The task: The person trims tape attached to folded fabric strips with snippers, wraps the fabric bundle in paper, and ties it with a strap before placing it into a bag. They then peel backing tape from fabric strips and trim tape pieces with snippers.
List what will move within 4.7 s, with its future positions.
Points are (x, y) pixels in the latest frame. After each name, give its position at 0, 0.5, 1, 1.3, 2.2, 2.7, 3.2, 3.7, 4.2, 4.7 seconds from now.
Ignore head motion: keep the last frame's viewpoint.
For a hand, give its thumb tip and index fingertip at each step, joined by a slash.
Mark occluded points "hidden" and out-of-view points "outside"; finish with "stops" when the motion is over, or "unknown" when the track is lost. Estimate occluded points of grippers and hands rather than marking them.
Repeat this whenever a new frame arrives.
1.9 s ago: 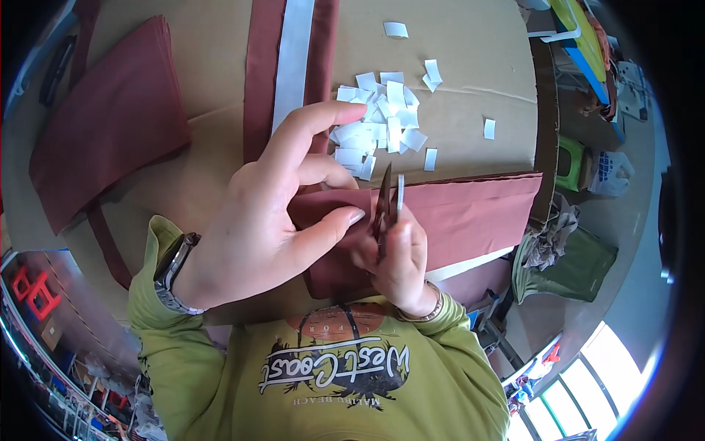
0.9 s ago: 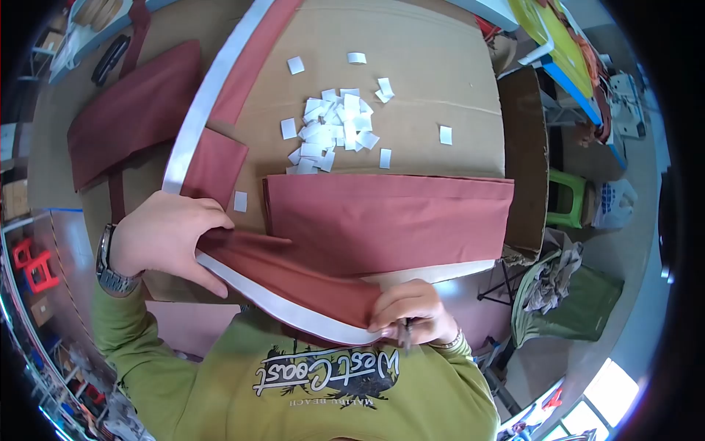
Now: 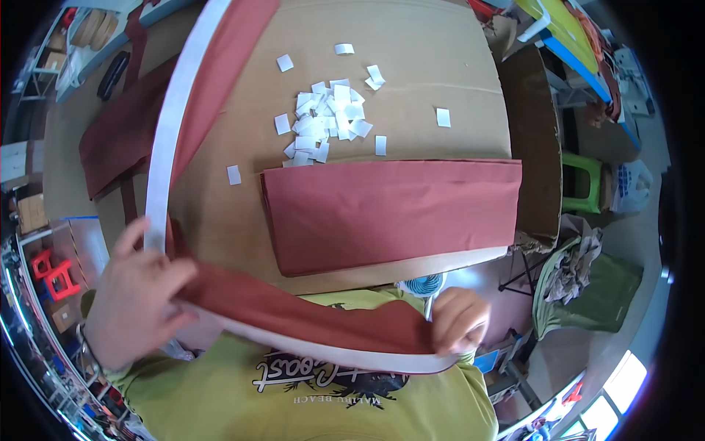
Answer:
red-handled thread snippers: (464, 282) (510, 245) (530, 241) (534, 197) (530, 184) (520, 186) (374, 236) (284, 257) (281, 238) (282, 233)
maroon fabric strip with white tape: (308, 325) (377, 253) (377, 248) (397, 219) (384, 219) (392, 226) (368, 209) (363, 207) (368, 206) (369, 208)
maroon fabric strip with white tape: (204, 88) (250, 86) (248, 84) (257, 66) (245, 84) (245, 95) (250, 110) (247, 123) (254, 124) (256, 129)
left hand: (174, 308)/(177, 282) (262, 261)/(272, 225) (239, 214)/(252, 197) (259, 198)/(268, 178) (250, 189)/(259, 164) (269, 194)/(278, 171) (252, 201)/(245, 200) (249, 201)/(246, 200) (256, 215)/(255, 213) (255, 215)/(256, 213)
right hand: (440, 350)/(440, 351) (495, 235)/(491, 231) (521, 230)/(517, 227) (524, 189)/(522, 190) (522, 176)/(529, 161) (514, 193)/(510, 163) (356, 241)/(344, 226) (288, 250)/(263, 264) (285, 235)/(261, 245) (284, 236)/(265, 247)

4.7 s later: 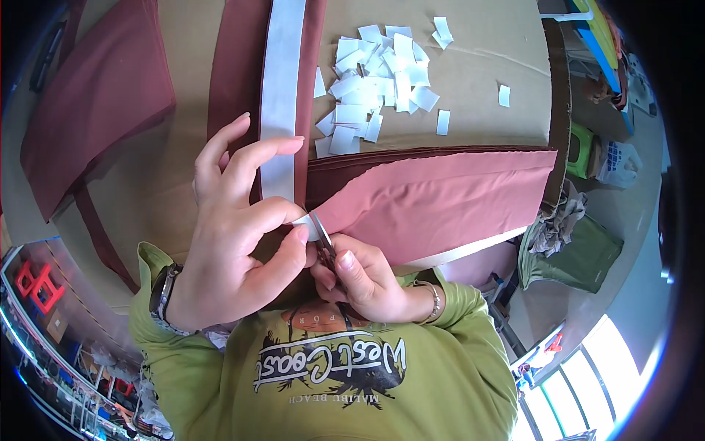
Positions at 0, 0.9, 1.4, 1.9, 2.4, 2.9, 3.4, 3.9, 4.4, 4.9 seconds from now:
red-handled thread snippers: (326, 245) (440, 211) (397, 205) (397, 203) (397, 208) (400, 202) (403, 197) (502, 378) (542, 236) (560, 177)
maroon fabric strip with white tape: (435, 207) (464, 198) (464, 198) (464, 198) (464, 198) (464, 198) (464, 198) (464, 198) (464, 198) hidden
maroon fabric strip with white tape: (275, 94) (285, 82) (322, 175) (329, 187) (328, 195) (326, 202) (333, 205) (360, 373) (395, 215) (425, 199)
maroon fabric strip with white tape: hidden hidden hidden hidden hidden hidden hidden (251, 30) (284, 9) (302, 31)
left hand: (294, 233)/(295, 230) (340, 224)/(349, 201) (354, 190)/(360, 166) (363, 195)/(370, 176) (364, 201)/(373, 187) (358, 213)/(368, 201) (366, 215)/(367, 209) (209, 373)/(200, 317) (252, 190)/(257, 155) (288, 216)/(292, 192)
right hand: (334, 251)/(303, 264) (387, 223)/(383, 202) (406, 199)/(364, 206) (399, 208)/(362, 205) (396, 214)/(365, 216) unknown

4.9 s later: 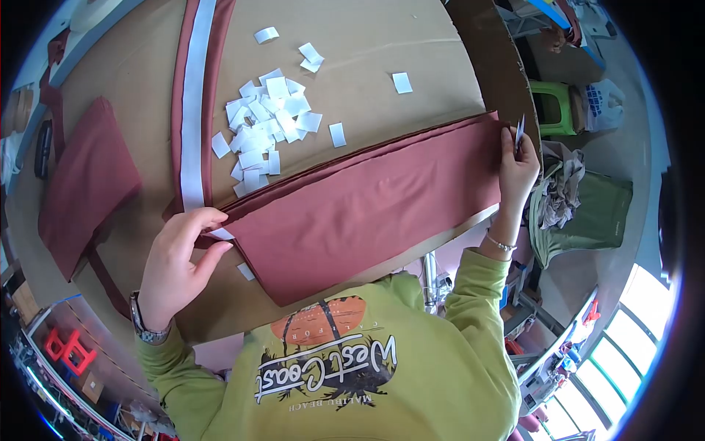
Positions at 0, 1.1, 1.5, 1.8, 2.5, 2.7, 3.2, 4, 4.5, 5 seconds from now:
red-handled thread snippers: (519, 139) (270, 281) (259, 265) (259, 265) (261, 263) (290, 240) (305, 206) (279, 222) (299, 228) (431, 169)
maroon fabric strip with white tape: (369, 209) (341, 217) (349, 215) (355, 210) (370, 200) stops
maroon fabric strip with white tape: (198, 110) (195, 150) (202, 155) (201, 156) (196, 160) (198, 150) (224, 213) (236, 228) (260, 239) (323, 359)
left hand: (228, 249)/(223, 230) (225, 255)/(220, 252) (230, 263)/(227, 260) unknown
right hand: (507, 132)/(507, 133) (276, 273)/(257, 294) (266, 267)/(248, 284) (266, 266)/(251, 284) (268, 272)/(258, 289) (267, 259)/(258, 263) (292, 217)/(276, 213) (282, 224)/(269, 248) (273, 237)/(263, 238) (443, 370)/(429, 382)

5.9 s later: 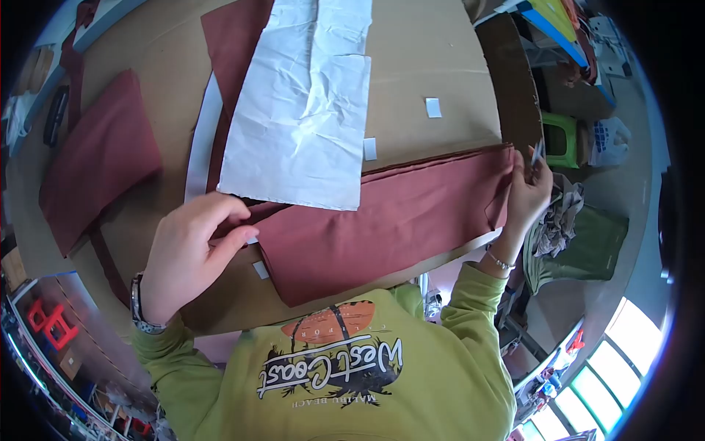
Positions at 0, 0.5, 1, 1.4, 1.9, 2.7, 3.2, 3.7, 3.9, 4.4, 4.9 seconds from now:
red-handled thread snippers: (535, 161) (405, 252) (307, 283) (279, 264) (276, 255) (426, 133) (351, 241) (306, 212) (294, 213) (292, 213) (362, 210)
maroon fabric strip with white tape: (386, 226) (365, 231) (361, 232) (362, 232) (364, 231) (382, 216) stops
maroon fabric strip with white tape: (224, 99) (226, 120) (220, 144) (216, 142) (216, 146) (220, 119) (207, 108) (213, 115) (217, 118) (218, 122) (194, 126)
crumpled white paper sheet: (303, 105) (303, 105) (303, 105) (303, 105) (303, 105) (343, 65) (341, 87) (341, 87) (341, 87) (341, 87) (337, 75)
left hand: (244, 234)/(243, 218) (246, 223)/(246, 206) (236, 242)/(231, 238) (244, 242)/(241, 242) (250, 250)/(247, 250) (221, 224)/(230, 176) (262, 231)/(256, 155) (242, 198)/(239, 186) (251, 210)/(248, 197) (252, 212)/(254, 204) (208, 228)/(206, 218)
right hand: (522, 155)/(526, 155) (383, 246)/(383, 228) (302, 278)/(279, 274) (286, 260)/(260, 276) (282, 259)/(263, 275) (423, 144)/(417, 116) (293, 247)/(287, 215) (308, 199)/(279, 206) (299, 208)/(267, 227) (293, 211)/(272, 229) (326, 216)/(331, 196)

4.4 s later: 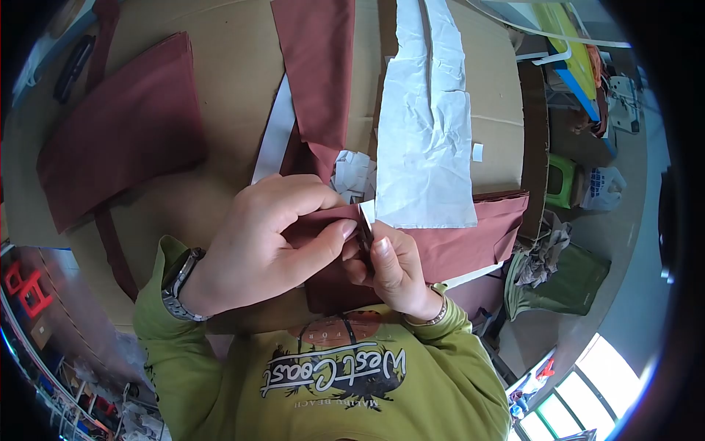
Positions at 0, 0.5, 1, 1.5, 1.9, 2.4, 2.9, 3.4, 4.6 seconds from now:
red-handled thread snippers: (366, 234) (432, 241) (522, 147) (425, 315) (542, 281) (548, 240) (334, 295) (325, 270) (478, 28)
maroon fabric strip with white tape: (311, 127) (305, 127) (146, 356) (222, 309) (398, 301) (421, 249) (417, 246) (423, 247) (433, 264)
crumpled white paper sheet: (426, 127) (433, 116) (467, 79) (487, 117) (487, 117) (487, 117) (487, 117) (487, 117) (462, 93)
left hand: (335, 230)/(338, 222) (301, 245)/(304, 235) outside (341, 334)/(333, 304) (283, 343)/(268, 333) (308, 253)/(300, 260) (312, 259)/(306, 266) (319, 275)/(317, 281) (474, 201)/(457, 166)
right hand: (371, 233)/(340, 245) (401, 242)/(406, 225) (523, 153)/(519, 134) (391, 313)/(389, 308) (529, 277)/(527, 274) (547, 217)/(550, 213) (337, 286)/(309, 306) (332, 277)/(309, 296) (457, 37)/(472, 31)

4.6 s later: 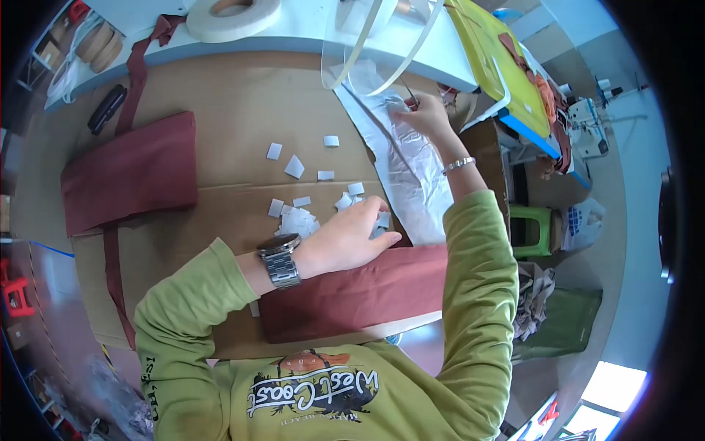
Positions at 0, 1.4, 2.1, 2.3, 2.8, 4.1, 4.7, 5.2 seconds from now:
red-handled thread snippers: (412, 99) (448, 311) (425, 202) (425, 202) (425, 202) hidden hidden hidden
stack of maroon fabric strips: (363, 295) (363, 295) (363, 295) (367, 293) (357, 299) (117, 185) stops
crumpled white paper sheet: (405, 160) (374, 285) (362, 286) (361, 291) (357, 299) (110, 180) (106, 186) (106, 186)
long maroon fabric strap: (112, 259) (112, 259) (112, 259) (112, 259) (112, 259) (112, 259) (111, 257) (60, 268)
left hand: (393, 238)/(381, 215) (317, 262)/(323, 255) (313, 272)/(315, 256) (312, 274)/(314, 254) (305, 263)/(306, 255) (60, 189)/(64, 171) (124, 315)/(110, 314) (77, 318)/(75, 316)
right hand: (391, 111)/(408, 103) (436, 308)/(430, 304) (430, 242)/(421, 218) (432, 264)/(426, 239) (438, 278)/(440, 262) (135, 151)/(138, 132) (130, 72)/(143, 75) (53, 106)/(50, 107)

